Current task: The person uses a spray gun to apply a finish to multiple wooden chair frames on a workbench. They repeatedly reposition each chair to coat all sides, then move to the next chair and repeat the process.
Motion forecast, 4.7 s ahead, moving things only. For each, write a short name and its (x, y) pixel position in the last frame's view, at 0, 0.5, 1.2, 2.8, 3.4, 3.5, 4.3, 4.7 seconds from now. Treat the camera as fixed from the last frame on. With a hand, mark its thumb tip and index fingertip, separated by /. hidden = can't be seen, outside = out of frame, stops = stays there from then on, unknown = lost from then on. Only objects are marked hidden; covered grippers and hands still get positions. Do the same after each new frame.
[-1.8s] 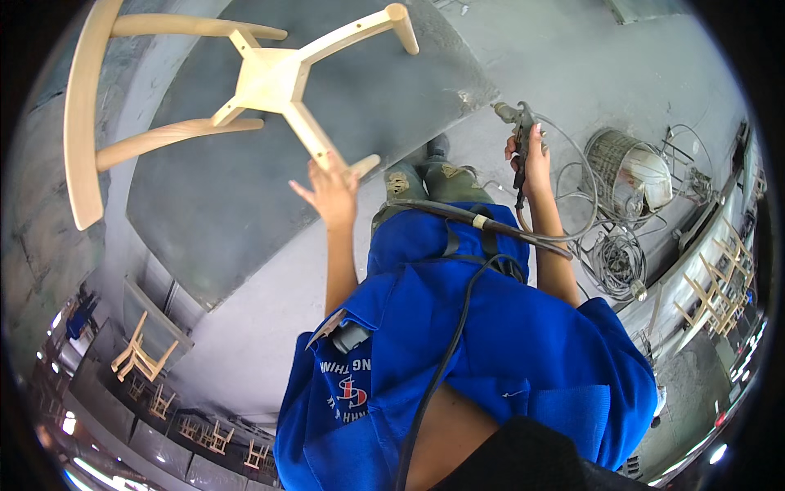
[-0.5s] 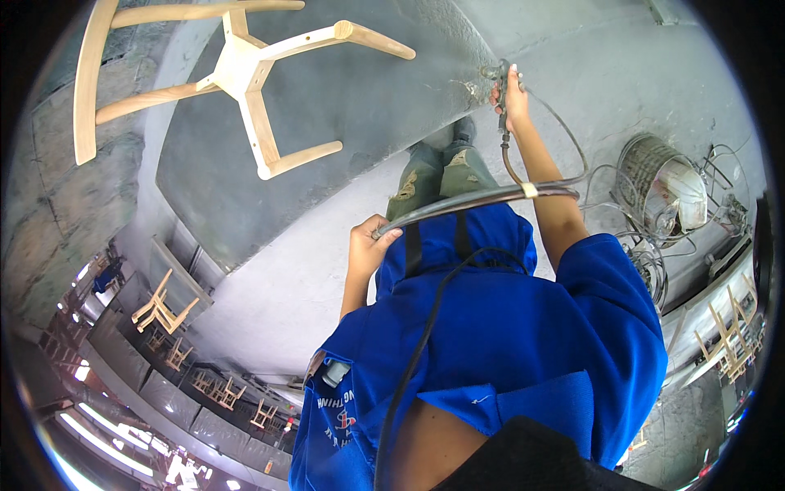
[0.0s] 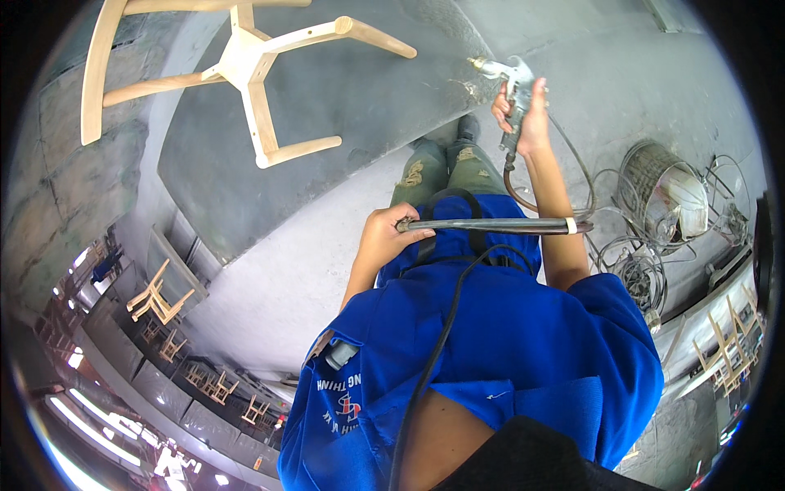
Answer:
metal spray gun: (516, 88) (493, 97) (451, 146) (382, 232) (404, 209) (410, 176) (336, 121) (318, 149)
taped spray hose bundle: (570, 226) (546, 199) (509, 266) (395, 330) (399, 319) (406, 313) (446, 249) (460, 211)
left hand: (430, 233)/(415, 224) (421, 241)/(409, 239) (378, 261)/(370, 251) (346, 230)/(373, 216) (383, 219)/(400, 204) (373, 225)/(383, 217) (355, 260)/(361, 252) (371, 258)/(375, 254)
right hand: (546, 78)/(503, 91) (505, 83)/(489, 99) (442, 155)/(451, 165) (379, 247)/(386, 248) (393, 225)/(402, 223) (396, 193)/(411, 184) (329, 135)/(340, 127) (315, 166)/(326, 152)

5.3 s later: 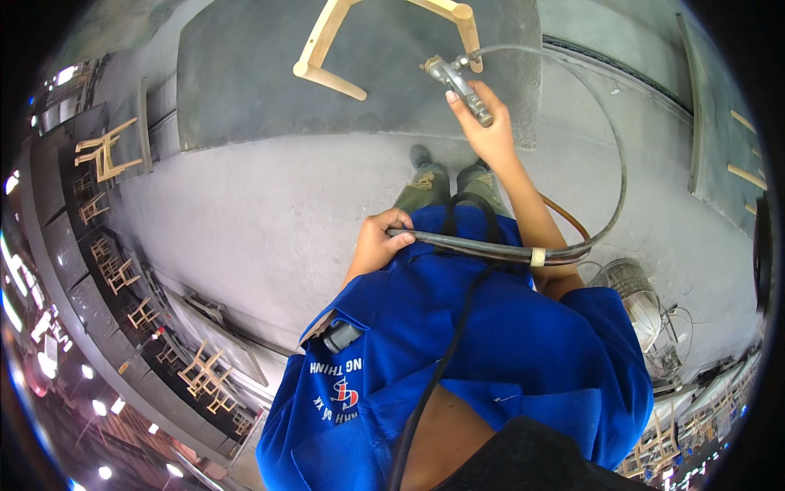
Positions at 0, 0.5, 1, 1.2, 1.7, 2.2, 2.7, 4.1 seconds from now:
metal spray gun: (456, 83) (451, 115) (367, 118) (344, 116) (370, 65) (343, 65) (372, 55) (362, 136)
taped spray hose bundle: (537, 257) (450, 277) (352, 264) (338, 271) (323, 249) (330, 240) (358, 244) (335, 209)
left hand: (415, 235)/(406, 227) (355, 229)/(350, 220) (289, 211)/(288, 204) (289, 212)/(289, 204) (274, 200)/(276, 194) (279, 200)/(281, 195) (298, 205)/(300, 200) (254, 215)/(258, 216)
right hand: (451, 96)/(457, 95) (444, 120)/(443, 133) (356, 121)/(365, 137) (335, 122)/(344, 135) (357, 68)/(368, 78) (331, 74)/(343, 81) (360, 60)/(369, 79) (367, 122)/(360, 134)

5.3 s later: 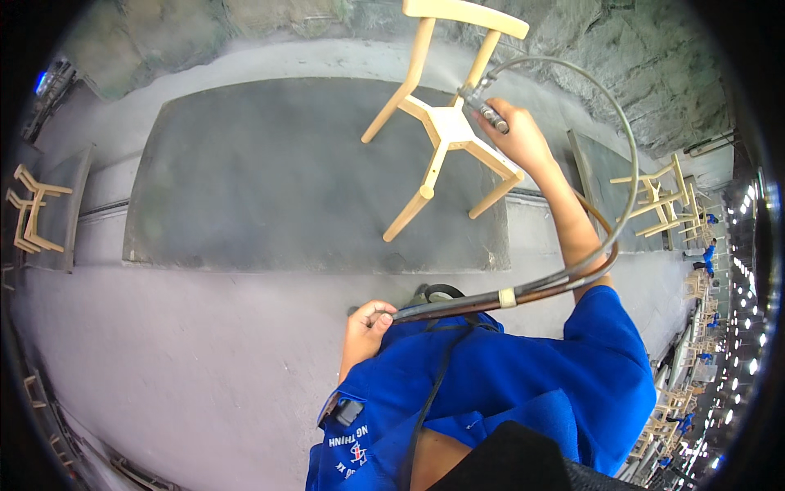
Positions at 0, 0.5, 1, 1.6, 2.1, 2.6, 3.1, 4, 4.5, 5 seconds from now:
metal spray gun: (482, 107) outside (595, 46) (567, 135) (556, 212) (549, 260) (571, 221) (637, 256) (654, 255) (667, 270)
taped spray hose bundle: (507, 297) (497, 257) (554, 249) (573, 259) (577, 291) (580, 318) (603, 284) (645, 286) (657, 275) (662, 290)
left hand: (392, 314)/(393, 313) (380, 297)/(390, 296) (441, 285)/(440, 292) (507, 281)/(500, 286) (526, 284)/(520, 287) (553, 280)/(537, 284) (562, 272)/(554, 279) (638, 239)/(633, 236) (646, 243)/(646, 240) (670, 270)/(670, 267)
right hand: (480, 118)/(486, 107) outside (579, 36)/(581, 52) (570, 128)/(562, 132) (558, 204)/(549, 211) (556, 255)/(545, 259) (574, 218)/(566, 223) (645, 260)/(628, 254) (659, 259)/(650, 251) (665, 273)/(661, 272)

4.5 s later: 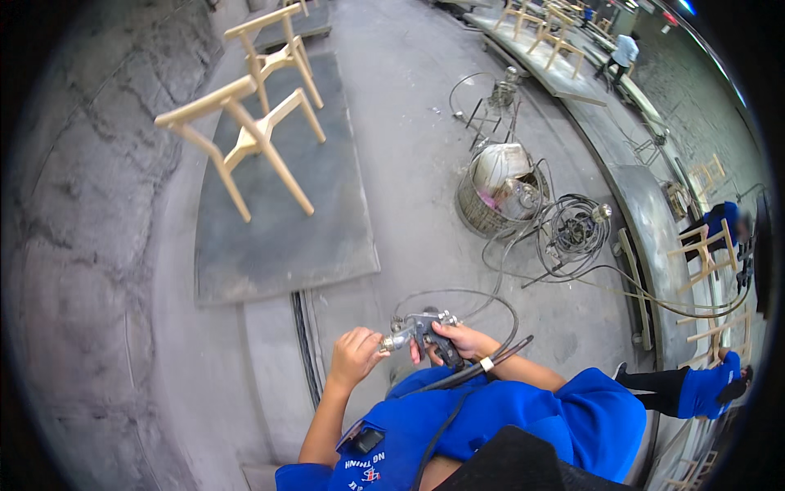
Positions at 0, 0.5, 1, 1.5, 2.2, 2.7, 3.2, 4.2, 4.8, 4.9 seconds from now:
metal spray gun: (423, 331) (434, 184) (443, 143) (384, 82) (349, 51) (278, 62) (313, 75) (344, 57) (324, 49) (328, 58)
taped spray hose bundle: (487, 363) (489, 223) (465, 176) (411, 110) (370, 77) (327, 62) (345, 85) (384, 66) (368, 51) (367, 50)
light wooden chair frame: (251, 139) (251, 139) (251, 139) (251, 139) (252, 132) (262, 121) (261, 135) (237, 166) stops
left hand: (393, 353)/(380, 335) (437, 181)/(426, 172) (454, 135)/(449, 132) (374, 76)/(369, 66) (242, 91)/(209, 111) (246, 61)/(217, 90) (206, 85)/(189, 115) (149, 138)/(135, 149) (157, 128)/(139, 138) (155, 131)/(137, 139)
right hand: (437, 321)/(412, 339) (442, 193)/(437, 206) (434, 159)/(427, 158) (391, 96)/(386, 103) (353, 41)/(347, 57) (281, 51)/(278, 68) (309, 66)/(313, 79) (349, 45)/(340, 59) (339, 41)/(321, 54) (347, 47)/(327, 63)

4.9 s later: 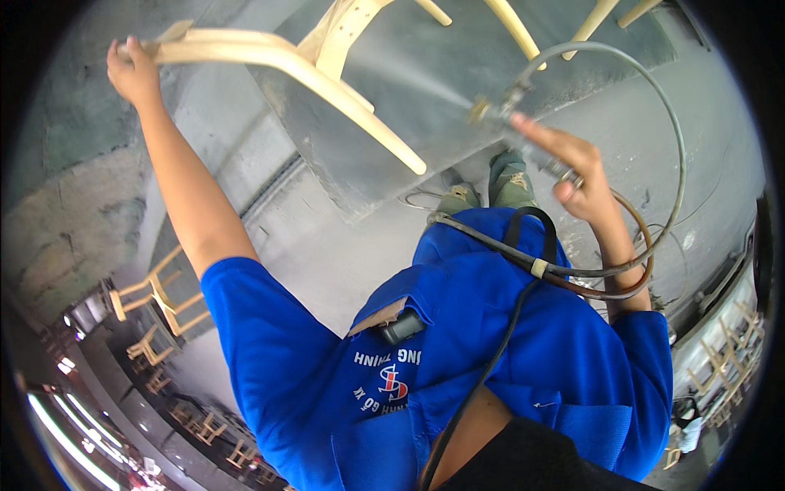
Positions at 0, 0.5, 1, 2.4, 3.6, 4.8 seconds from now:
metal spray gun: (521, 130) (414, 123) (454, 95) (427, 20) (658, 83) (584, 80)
taped spray hose bundle: (538, 268) (505, 244) (520, 234) (486, 222) (639, 227) (569, 202)
light wooden chair frame: (340, 31) (333, 46) (333, 34) (355, 32) (389, 4) (326, 22)
left hand: (135, 36)/(117, 42) (120, 43)/(122, 48) (112, 50)/(117, 50) (113, 80)/(125, 56) (302, 11)/outside (421, 134)/(382, 120)
right hand: (557, 198)/(519, 121) (463, 192)/(398, 115) (469, 142)/(431, 84) outside/(419, 20) (688, 83)/(647, 77) (594, 72)/(576, 77)

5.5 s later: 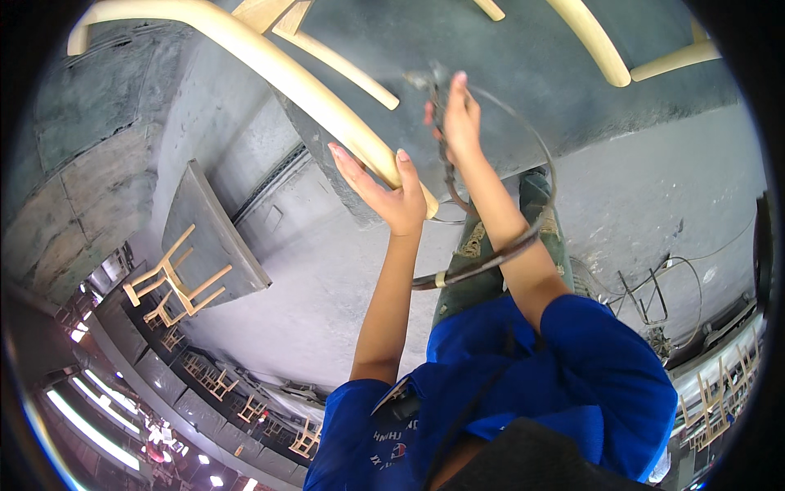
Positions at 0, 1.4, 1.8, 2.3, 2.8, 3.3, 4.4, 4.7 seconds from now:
metal spray gun: (437, 96) (519, 32) (451, 102) (709, 81) hidden hidden (717, 381) (650, 223)
taped spray hose bundle: (440, 280) (478, 241) (503, 370) (482, 451) outside outside (549, 434) (557, 329)
light wooden chair frame: (267, 12) outside outside (185, 41) (215, 79) (271, 78) (436, 9) (436, 9)
left hand: (403, 155)/(336, 147) (373, 137)/(320, 122) (396, 143)/(346, 125) (455, 175)/(411, 157) (489, 210)/(455, 172) (493, 233)/(481, 185) (464, 218)/(471, 208) (425, 266)/(429, 273)
right hand: (463, 72)/(434, 95) (536, 42)/(518, 17) (538, 153)/(468, 61) unknown

